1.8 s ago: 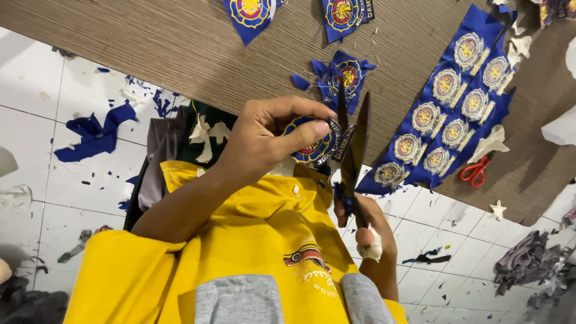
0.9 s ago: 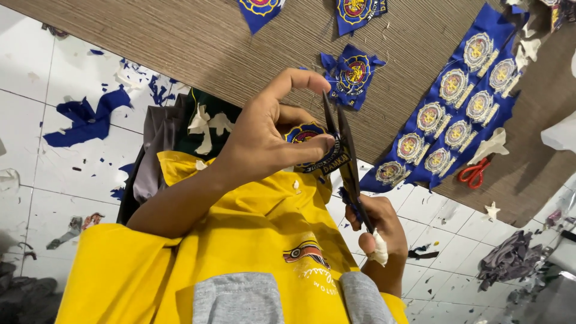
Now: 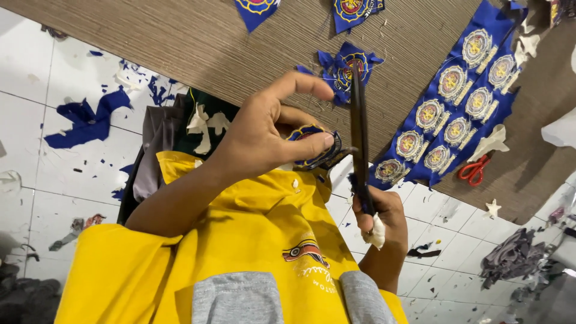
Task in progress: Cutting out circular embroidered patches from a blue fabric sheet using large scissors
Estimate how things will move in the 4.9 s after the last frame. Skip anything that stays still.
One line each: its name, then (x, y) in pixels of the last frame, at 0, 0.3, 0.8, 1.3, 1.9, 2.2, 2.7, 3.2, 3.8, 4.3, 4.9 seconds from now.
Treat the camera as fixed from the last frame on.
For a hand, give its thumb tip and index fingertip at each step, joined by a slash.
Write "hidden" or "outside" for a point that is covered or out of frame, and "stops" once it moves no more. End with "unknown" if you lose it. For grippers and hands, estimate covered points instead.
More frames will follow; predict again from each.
large black scissors: (361, 162) (365, 148) (362, 149) (371, 164) (400, 164) (380, 164) (367, 179) (373, 165) (375, 160) (376, 160) (431, 132)
round embroidered DAMKAR patch: (315, 147) (336, 136) (341, 121) (334, 90) (331, 90) (333, 97) (326, 90) (323, 81) (328, 97) (333, 97) (334, 107)
left hand: (331, 142)/(329, 101) (321, 127)/(338, 98) (327, 133)/(340, 114) (324, 120)/(331, 73) (322, 121)/(288, 20) (323, 125)/(294, 30) (322, 118)/(315, 45) (318, 117)/(316, 75) (325, 127)/(325, 75) (327, 134)/(334, 105) (324, 133)/(331, 76)
right hand: (372, 223)/(359, 214) (369, 213)/(353, 206) (356, 194)/(350, 199) (351, 208)/(388, 205) (365, 204)/(398, 208) (354, 203)/(396, 205) (350, 212)/(393, 218) (352, 205)/(397, 218) (353, 198)/(397, 216) (355, 198)/(398, 201) (377, 197)/(381, 190)

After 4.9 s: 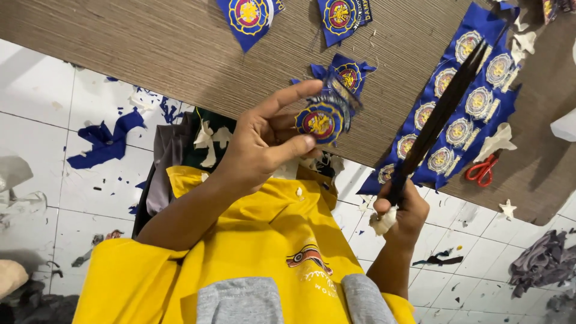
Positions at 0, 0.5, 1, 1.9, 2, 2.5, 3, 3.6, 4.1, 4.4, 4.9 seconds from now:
large black scissors: (428, 135) (464, 133) (511, 138) (355, 165) (349, 174) (339, 173) (337, 172) (359, 169) (347, 169) (343, 169) (338, 174)
round embroidered DAMKAR patch: (324, 117) (326, 164) (319, 156) (308, 131) (306, 128) (304, 127) (301, 126) (310, 124) (319, 118) stops
left hand: (316, 142)/(319, 88) (343, 170)/(331, 134) (336, 160)/(309, 135) (331, 140)/(331, 123) (331, 139)/(327, 121) (329, 139)/(324, 99) (325, 136)/(320, 97) (317, 119)/(321, 103) (313, 110)/(323, 95) stops
right hand: (378, 201)/(383, 194) (374, 184)/(381, 187) (418, 169)/(415, 174) (367, 229)/(335, 206) (362, 232)/(333, 210) (352, 243)/(330, 227) (345, 245)/(329, 232) (361, 237)/(336, 214) (353, 237)/(332, 219) (347, 233)/(330, 217) (336, 234)/(326, 216)

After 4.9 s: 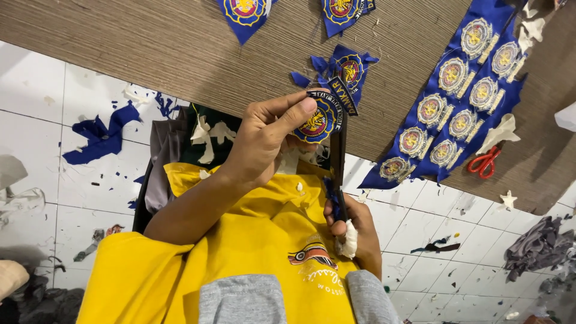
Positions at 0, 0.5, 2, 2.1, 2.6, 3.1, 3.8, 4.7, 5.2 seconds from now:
large black scissors: (337, 169) (334, 168) (344, 161) (365, 152) (476, 126) (476, 131) (479, 146) (496, 139) (508, 96)
round embroidered DAMKAR patch: (321, 115) (322, 119) (330, 134) (337, 140) (346, 168) (348, 173) (339, 179) (347, 186) (351, 137)
left hand: (313, 104)/(319, 92) (317, 112)/(322, 98) (326, 136)/(315, 98) (335, 147)/(328, 118) (350, 196)/(369, 122) (356, 221)/(382, 155) (352, 238)/(364, 168) (394, 166)/(392, 163) (369, 135)/(373, 124)
right hand: (336, 231)/(325, 211) (332, 225)/(322, 210) (341, 222)/(329, 207) (354, 221)/(340, 204) (362, 185)/(380, 172) (377, 176)/(390, 175) (368, 186)/(387, 186) (380, 179)/(392, 184) (401, 128)/(411, 135)

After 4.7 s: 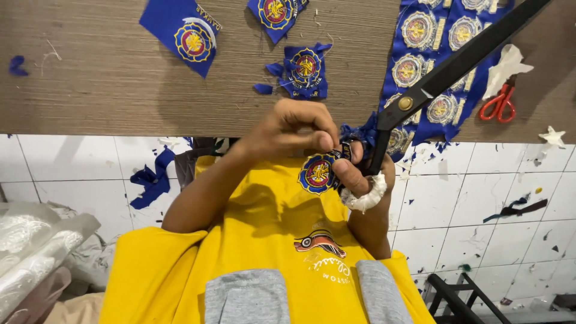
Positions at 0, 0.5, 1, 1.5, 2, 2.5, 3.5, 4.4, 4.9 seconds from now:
large black scissors: (425, 90) (436, 42) (443, 57) (406, 54) (399, 62) (398, 61) (407, 53) stops
round embroidered DAMKAR patch: (322, 172) (320, 128) (320, 94) outside outside stops
embroidered patch on blue fabric square: (276, 14) (276, 14) (276, 14) (276, 14) (276, 14) outside (307, 19) (290, 28) (279, 36)
left hand: (336, 145)/(338, 142) (316, 122)/(319, 110) (306, 74)/(317, 69) outside (273, 4)/outside (295, 10)/outside (309, 15)/outside (293, 31)/(289, 17) (305, 57)/outside
right hand: (330, 159)/(346, 160) (346, 106)/(360, 109) (414, 98)/(393, 107) (378, 99)/(388, 119) (368, 104)/(372, 112) (367, 102)/(373, 112) (376, 99)/(377, 109) (377, 99)/(376, 112) (375, 100)/(374, 115)

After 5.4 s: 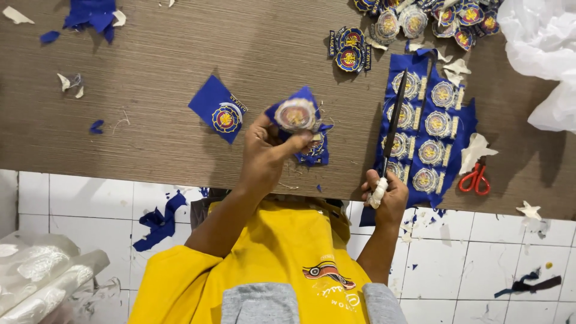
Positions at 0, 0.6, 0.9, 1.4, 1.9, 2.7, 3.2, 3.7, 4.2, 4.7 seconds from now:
large black scissors: (391, 140) (392, 139) (392, 141) (393, 141) (350, 212) (339, 200) (337, 198) (336, 195) (332, 193) (327, 192)
embroidered patch on blue fabric square: (295, 115) (301, 99) (295, 133) (320, 117) (306, 115) (306, 124) (302, 133) (303, 131) stops
left hand: (309, 133)/(296, 117) (300, 128)/(286, 104) (305, 141)/(292, 121) (309, 142)/(312, 130) (300, 148)/(305, 140) (305, 154)/(294, 123) (308, 159)/(282, 109) (309, 159)/(282, 111) (306, 158)/(279, 110) (305, 156)/(279, 110)
right hand: (369, 170)/(369, 181) (371, 171)/(371, 182) (371, 170)/(372, 182) (369, 177)/(370, 182) (369, 262)/(348, 245) (349, 266)/(342, 239) (346, 260)/(343, 239) (342, 255)/(342, 237) (332, 252)/(332, 238) (330, 254)/(326, 239)

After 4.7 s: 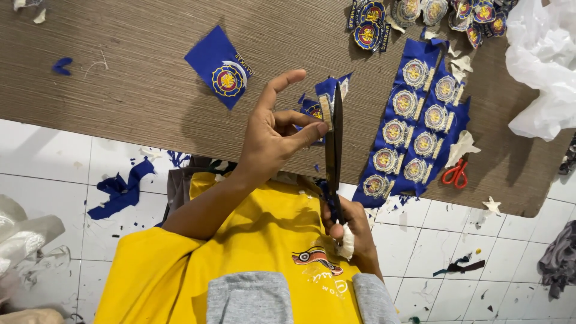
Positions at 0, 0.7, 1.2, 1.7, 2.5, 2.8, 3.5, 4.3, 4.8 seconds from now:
large black scissors: (333, 171) (335, 166) (325, 177) (332, 175) (338, 185) (337, 181) (343, 186) (345, 184) (345, 182)
embroidered patch on blue fabric square: (333, 97) (347, 102) (320, 96) (324, 91) (330, 107) (336, 111) (345, 122) stops
left hand: (325, 129)/(302, 74) (332, 136)/(306, 86) (314, 116)/(309, 85) (307, 113)/(309, 98) (310, 124)/(307, 83) (309, 134)/(313, 78) (316, 142)/(318, 70) (322, 143)/(322, 71) (324, 141)/(322, 68)
right hand: (334, 234)/(324, 218) (333, 234)/(322, 216) (337, 243)/(317, 220) (333, 244)/(323, 223) (359, 248)/(336, 229) (356, 248)/(338, 229) (362, 253)/(343, 231) stops

